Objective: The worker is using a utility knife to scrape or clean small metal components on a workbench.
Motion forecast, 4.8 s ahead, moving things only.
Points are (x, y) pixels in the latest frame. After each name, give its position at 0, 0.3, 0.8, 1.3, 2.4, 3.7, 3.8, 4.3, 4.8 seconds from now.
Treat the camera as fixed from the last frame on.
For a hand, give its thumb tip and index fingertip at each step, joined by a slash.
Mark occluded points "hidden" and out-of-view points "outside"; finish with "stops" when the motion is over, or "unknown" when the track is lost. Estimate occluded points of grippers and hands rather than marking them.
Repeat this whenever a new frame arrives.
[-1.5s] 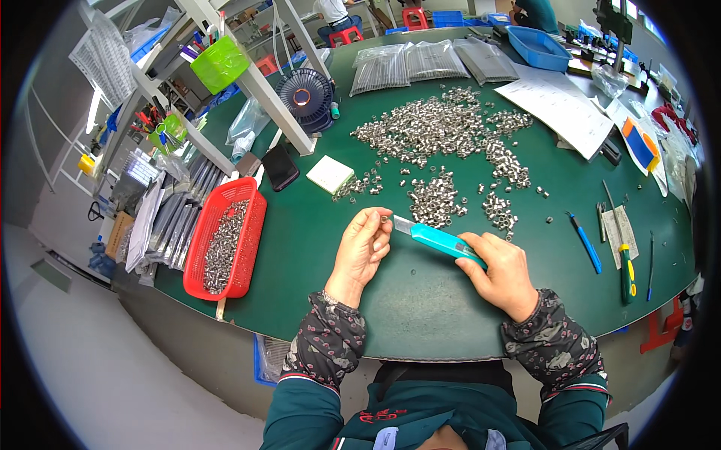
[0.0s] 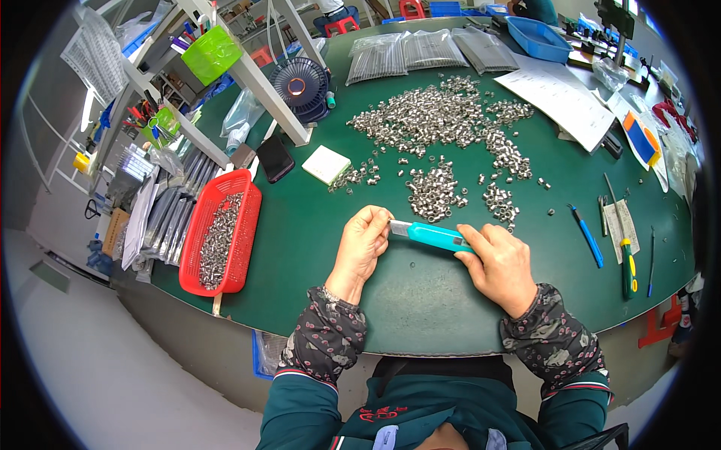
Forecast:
teal utility knife: (438, 237) (438, 238) (436, 239) (439, 237) (439, 238) (475, 200) (470, 204) (464, 212) (462, 217)
small metal component: (389, 220) (387, 222) (385, 228) (390, 235) (387, 215) hidden hidden hidden hidden
left hand: (383, 209)/(389, 219) (381, 207)/(386, 221) (383, 207)/(384, 227) (391, 217)/(383, 234) (380, 210)/(386, 209) (405, 212)/(400, 210) (407, 214)/(403, 207) (412, 217)/(406, 210) (405, 211)/(406, 212)
right hand: (462, 256)/(465, 232) (463, 258)/(464, 231) (463, 259)/(464, 232) (471, 248)/(466, 223) (458, 256)/(456, 238) (498, 228)/(501, 202) (493, 231)/(496, 204) (488, 236)/(490, 210) (486, 241)/(488, 216)

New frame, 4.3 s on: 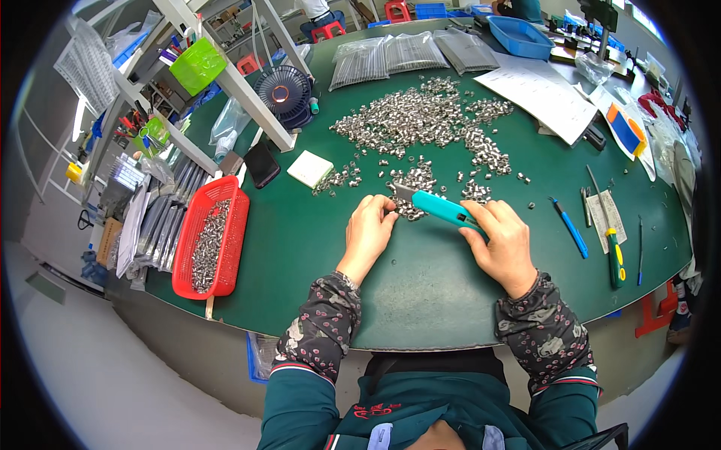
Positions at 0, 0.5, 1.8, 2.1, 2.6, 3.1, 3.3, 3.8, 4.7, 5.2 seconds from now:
teal utility knife: (443, 209) (441, 215) (437, 211) (433, 223) (426, 232) (424, 226) (433, 220) (429, 226) (437, 211) (424, 233)
small metal component: (395, 209) (389, 213) (367, 207) (370, 204) (376, 210) (375, 214) (372, 209) (375, 207) (373, 211) (371, 214)
left hand: (394, 217)/(388, 210) (386, 211)/(387, 212) (360, 199)/(375, 207) (360, 198)/(374, 201) (367, 205)/(376, 205) (366, 203)/(375, 215) (363, 200)/(376, 214) (366, 201)/(378, 200) (366, 202)/(376, 213) (366, 202)/(377, 212)
right hand: (467, 232)/(467, 206) (467, 237)/(466, 212) (458, 235)/(462, 212) (453, 243)/(456, 221) (448, 251)/(447, 230) (451, 246)/(451, 223) (454, 241)/(458, 218) (451, 246)/(453, 223) (458, 236)/(462, 212) (448, 250)/(449, 229)

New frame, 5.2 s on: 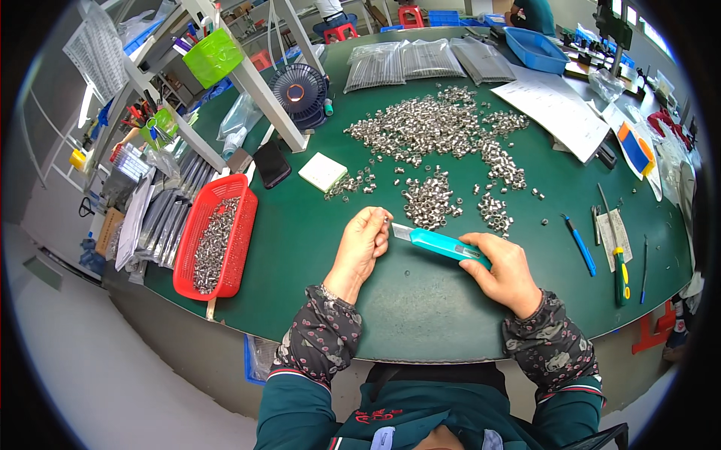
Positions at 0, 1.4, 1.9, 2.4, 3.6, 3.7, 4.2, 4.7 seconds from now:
teal utility knife: (440, 244) (464, 215) (460, 218) (448, 233) (446, 238) (445, 238) (443, 242) (459, 219)
left hand: (382, 209)/(392, 220) (397, 209)/(394, 212) (397, 221)/(390, 223) (381, 206)/(386, 210) (385, 209)/(389, 205) (388, 212)/(391, 207) (390, 212)/(395, 208) (384, 208)/(393, 216)
right hand: (463, 263)/(465, 242) (480, 243)/(485, 221) (477, 244)/(483, 222) (467, 254)/(470, 233) (464, 258)/(466, 237) (464, 258)/(466, 237) (462, 261)/(462, 244) (474, 250)/(481, 227)

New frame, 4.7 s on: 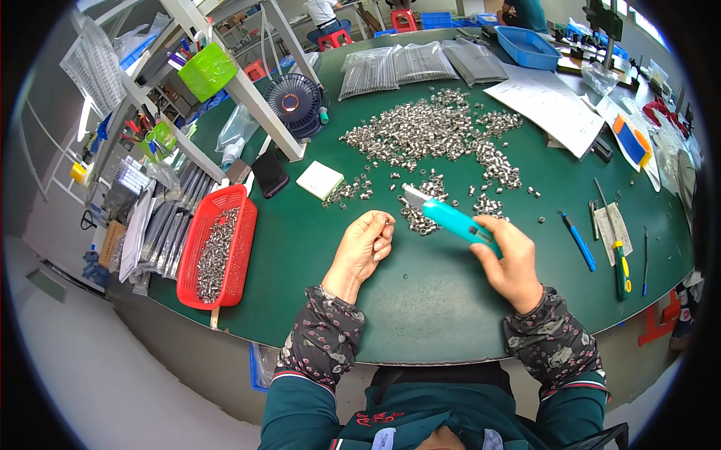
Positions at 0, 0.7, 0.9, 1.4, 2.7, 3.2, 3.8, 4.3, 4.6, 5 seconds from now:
teal utility knife: (453, 220) (440, 239) (440, 240) (442, 242) (450, 225) (449, 230) (440, 242) stops
right hand: (470, 250)/(475, 227) (462, 258)/(464, 236) (462, 260)/(462, 237) (463, 260)/(465, 241) (470, 249)/(476, 227) (469, 251)/(472, 229) (460, 261)/(460, 241) (461, 261)/(458, 247) (461, 261)/(459, 244) (462, 260)/(463, 239)

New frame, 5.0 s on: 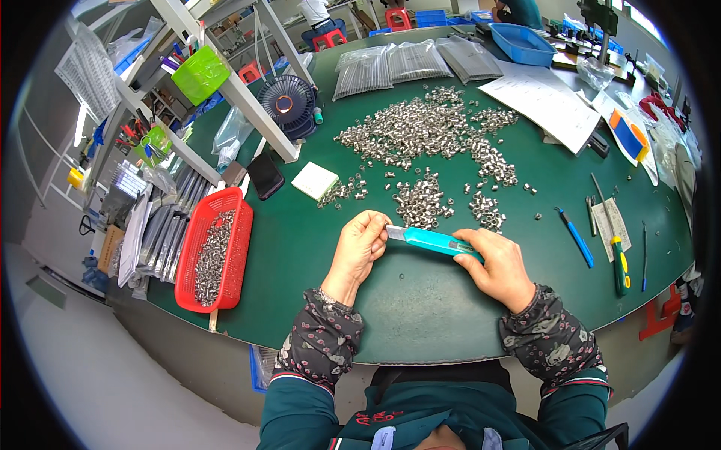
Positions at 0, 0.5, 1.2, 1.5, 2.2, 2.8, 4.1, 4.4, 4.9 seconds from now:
teal utility knife: (435, 242) (436, 242) (456, 215) (450, 220) (438, 238) (435, 243) (436, 245) (435, 246) (433, 251)
small metal component: hidden hidden hidden (409, 218) (381, 214) (385, 221) (385, 228) (383, 232) (382, 241)
left hand: (379, 214)/(387, 223) (378, 212)/(386, 230) (377, 208)/(384, 215) (405, 223)/(399, 218) (374, 214)/(377, 208) (378, 216)/(385, 218) (381, 213)/(383, 229) (381, 214)/(381, 232) (384, 223)/(375, 242)
right hand: (459, 259)/(459, 238) (460, 258)/(460, 237) (475, 242)/(483, 218) (471, 244)/(479, 219) (458, 261)/(460, 236) (457, 261)/(457, 241) stops

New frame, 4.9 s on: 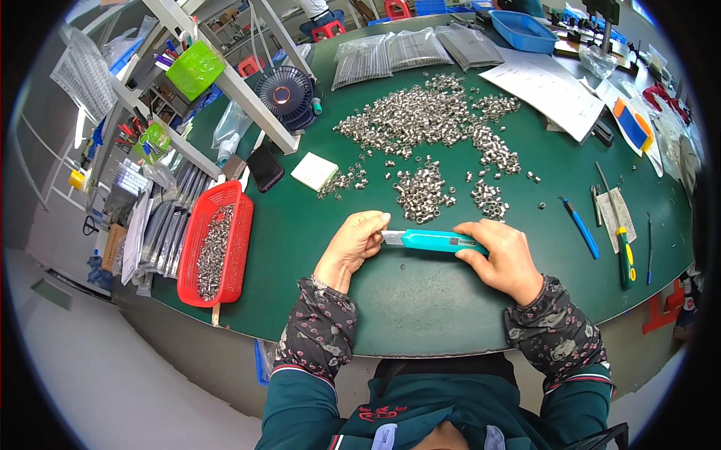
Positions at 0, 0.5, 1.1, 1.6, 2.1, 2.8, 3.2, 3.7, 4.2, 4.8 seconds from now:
teal utility knife: (434, 241) (437, 239) (443, 227) (438, 231) (440, 231) (454, 212) (433, 244) (439, 224) stops
small metal component: (382, 231) (385, 239) (379, 207) (386, 210) (387, 213) (377, 201) (368, 198) (376, 202) (384, 207) (386, 207)
left hand: (384, 212)/(375, 232) (394, 222)/(380, 238) (373, 203)/(380, 212) (379, 211)/(381, 204) (384, 211)/(387, 207) (369, 198)/(380, 203) (359, 194)/(372, 196) unknown
right hand: (461, 255)/(461, 233) (470, 252)/(468, 231) (470, 244)/(471, 220) (459, 249)/(459, 231) (462, 246)/(464, 225) (475, 236)/(486, 213) (462, 264)/(460, 242) (466, 248)/(468, 222) (461, 252)/(459, 230) (464, 252)/(458, 224)

